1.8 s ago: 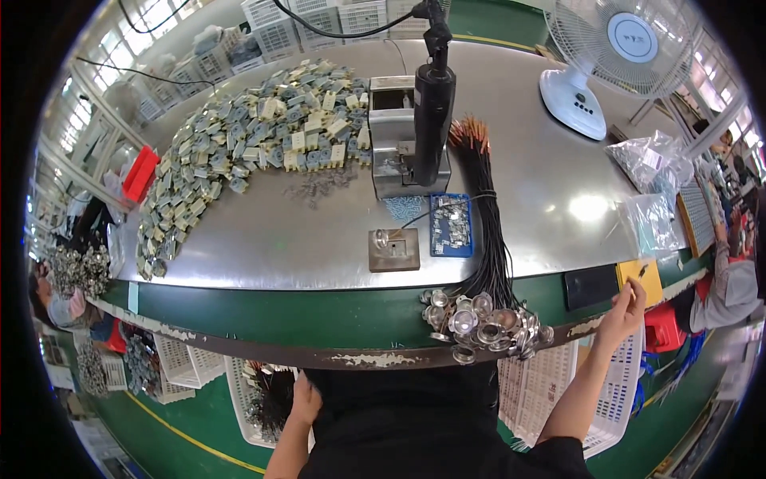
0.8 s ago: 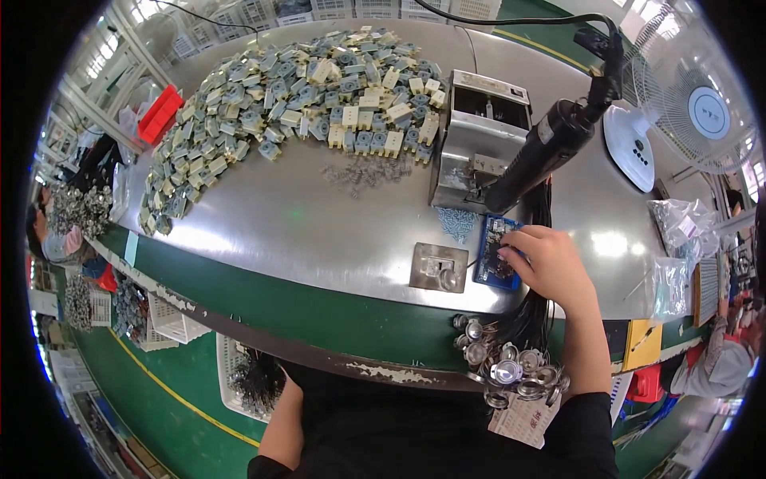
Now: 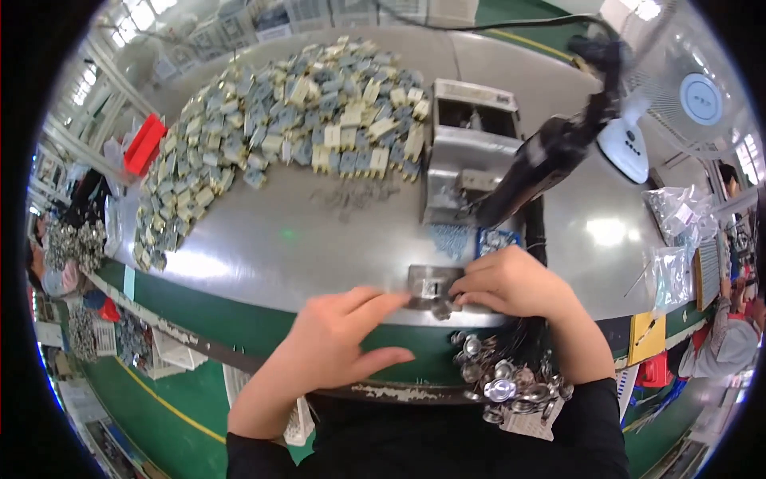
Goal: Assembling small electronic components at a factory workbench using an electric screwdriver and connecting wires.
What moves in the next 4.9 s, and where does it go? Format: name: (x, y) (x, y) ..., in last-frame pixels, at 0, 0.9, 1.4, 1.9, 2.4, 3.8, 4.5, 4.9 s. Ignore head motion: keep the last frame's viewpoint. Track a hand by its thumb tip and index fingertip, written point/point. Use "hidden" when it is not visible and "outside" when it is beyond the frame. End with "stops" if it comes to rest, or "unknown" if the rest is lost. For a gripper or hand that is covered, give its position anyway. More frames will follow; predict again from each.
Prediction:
round metal sensor cap with black wire: (442, 308) (429, 245) (439, 243) (458, 257) (465, 289) (448, 248) (442, 261) (440, 273)
left hand: (406, 345)/(406, 298) (435, 266)/(432, 254) (439, 262)/(446, 246) (455, 261)/(473, 256) (470, 315)/(476, 304) (449, 254)/(453, 241) (449, 261)/(462, 275) (447, 280)/(456, 289)
right hand: (463, 303)/(460, 294) (469, 263)/(468, 248) (478, 262)/(476, 247) (483, 261)/(482, 251) (466, 297)/(490, 281) (482, 262)/(456, 233) (483, 269)/(453, 248) (485, 280)/(452, 264)

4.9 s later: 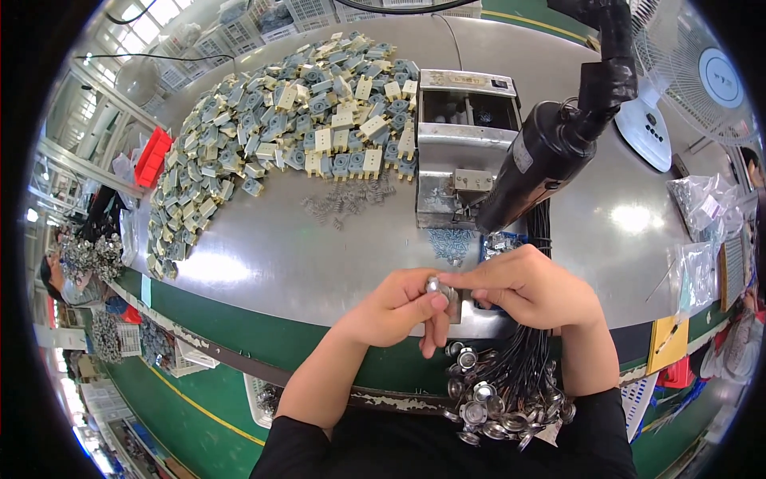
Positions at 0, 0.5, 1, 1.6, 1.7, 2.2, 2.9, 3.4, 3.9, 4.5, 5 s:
round metal sensor cap with black wire: (434, 286) (434, 271) (454, 273) (540, 285) (539, 292) (544, 294) (518, 310) (515, 308) (508, 288) (487, 280) (511, 284)
grey and cream switch block: hidden hidden hidden hidden hidden hidden hidden hidden (205, 238) (225, 240) (403, 297)
bunch of grey and cream switch blocks: (166, 254) (166, 254) (166, 254) (166, 254) (166, 254) (197, 258) (257, 281) stops
left hand: (442, 293)/(455, 302) (445, 274)/(453, 281) (430, 282)/(434, 271) (157, 249)/(143, 253) (150, 252)/(138, 255) (184, 240)/(174, 237) (153, 215)/(153, 202) (184, 231)/(181, 236) (210, 233)/(202, 226) (224, 258)/(211, 242) (420, 319)/(403, 270)
right hand: (484, 294)/(445, 278) (479, 279)/(446, 255) (484, 297)/(462, 269) (513, 281)/(515, 260) (512, 274)/(515, 260) (523, 272)/(525, 261) (509, 278)/(511, 268) (509, 280)/(511, 267) (505, 278)/(503, 256) (512, 271)/(508, 260) (518, 261)/(518, 251)

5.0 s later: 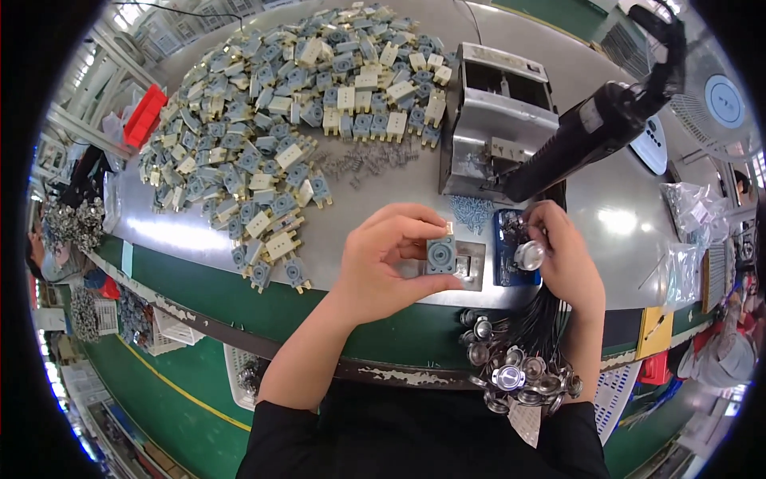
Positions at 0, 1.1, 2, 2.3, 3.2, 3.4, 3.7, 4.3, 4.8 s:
round metal sensor cap with black wire: (529, 255) (540, 272) (536, 273) (525, 272) (490, 283) (491, 283) (488, 286) (488, 289) (506, 291)
grey and cream switch block: (440, 255) (457, 264) stops
small coil spring: hidden hidden hidden hidden (440, 221) (426, 218) (414, 204) (440, 234) (441, 238)
left hand: (449, 282)/(440, 228) (451, 276)/(453, 259) (360, 188)/(345, 179) (366, 192)/(360, 182) (434, 235)/(433, 216) (426, 232)/(422, 212) (410, 212)/(404, 197) (433, 248)/(429, 227) (432, 252)/(429, 232)
right hand: (536, 233)/(537, 224) (538, 240)/(536, 226) (543, 252)/(536, 242) (538, 276)/(530, 259) (455, 228)/(451, 211) (460, 225)/(454, 207) (453, 229)/(446, 210) (454, 235)/(448, 220) (451, 246)/(442, 229)

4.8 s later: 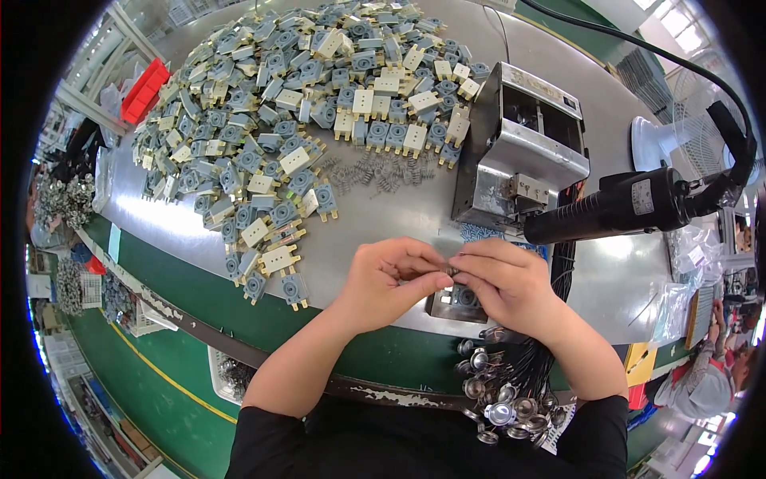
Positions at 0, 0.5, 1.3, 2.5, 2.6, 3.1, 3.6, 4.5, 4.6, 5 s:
round metal sensor cap with black wire: (511, 333) (527, 335) (494, 273) (482, 282) (473, 289) (466, 296) (472, 298) (466, 293) stops
left hand: (440, 283)/(439, 262) (408, 240)/(419, 231) (463, 304)/(470, 289) (478, 298)/(484, 268) (472, 304)/(475, 275) (467, 310)/(474, 284) (463, 312)/(470, 289) (468, 308)/(475, 285) stops
right hand: (461, 280)/(455, 264) (473, 278)/(470, 274) (519, 288)/(517, 274) (512, 288)/(505, 277) (508, 293)/(501, 283) (498, 302)/(490, 294) (500, 300)/(491, 292) (503, 280)/(492, 269) (503, 282)/(492, 268) (492, 288)/(480, 265)

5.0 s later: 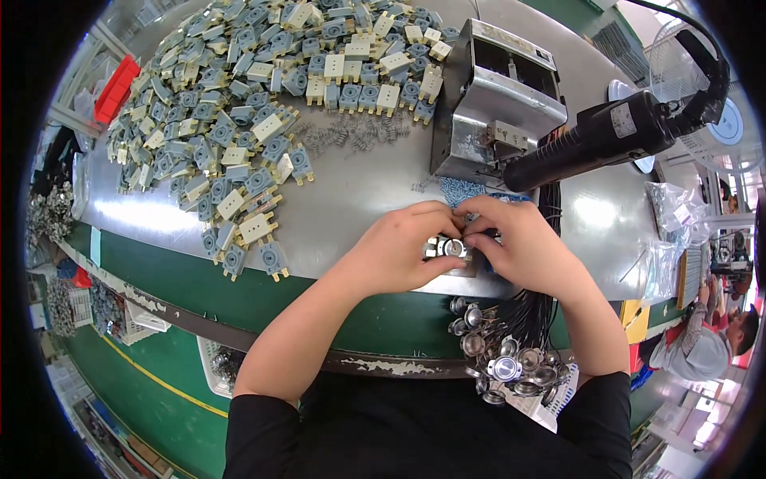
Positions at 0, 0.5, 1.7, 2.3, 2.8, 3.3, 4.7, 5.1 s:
black electric screwdriver: (595, 141) (595, 141) (630, 111) (613, 102) (606, 103) (613, 103) (593, 231) (584, 242)
right hand: (478, 241)/(463, 217) (474, 246)/(459, 212) (694, 148)/(598, 50) (677, 129)/(590, 57) (671, 129)/(584, 55) (674, 133)/(592, 54) (645, 316)/(555, 172) (631, 331)/(548, 189)

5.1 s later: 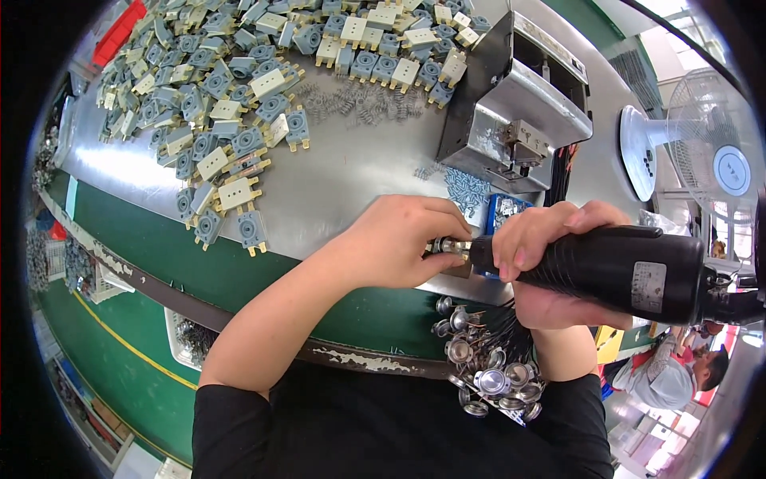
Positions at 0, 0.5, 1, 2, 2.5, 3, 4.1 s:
round metal sensor cap with black wire: (449, 245) (444, 246) (445, 247) (446, 244) (445, 245) hidden (461, 271)
grey and cream switch block: (439, 247) (434, 247) (433, 247) (436, 245) (437, 246) hidden (439, 270)
black electric screwdriver: (601, 266) (648, 171) (628, 145) (610, 203) (592, 188) (598, 237) (549, 129)
left hand: (453, 262)/(463, 242) (448, 264)/(460, 242) (446, 265)/(458, 240) (453, 262)/(456, 239) (456, 262)/(457, 237) (455, 264)/(456, 241) (446, 280)/(452, 262)
right hand: (635, 363)/(578, 206) (722, 237)/(659, 107) (707, 188)/(641, 86) (699, 277)/(585, 99) (659, 269)/(534, 110) (638, 324)/(524, 151) (602, 220)/(571, 214)

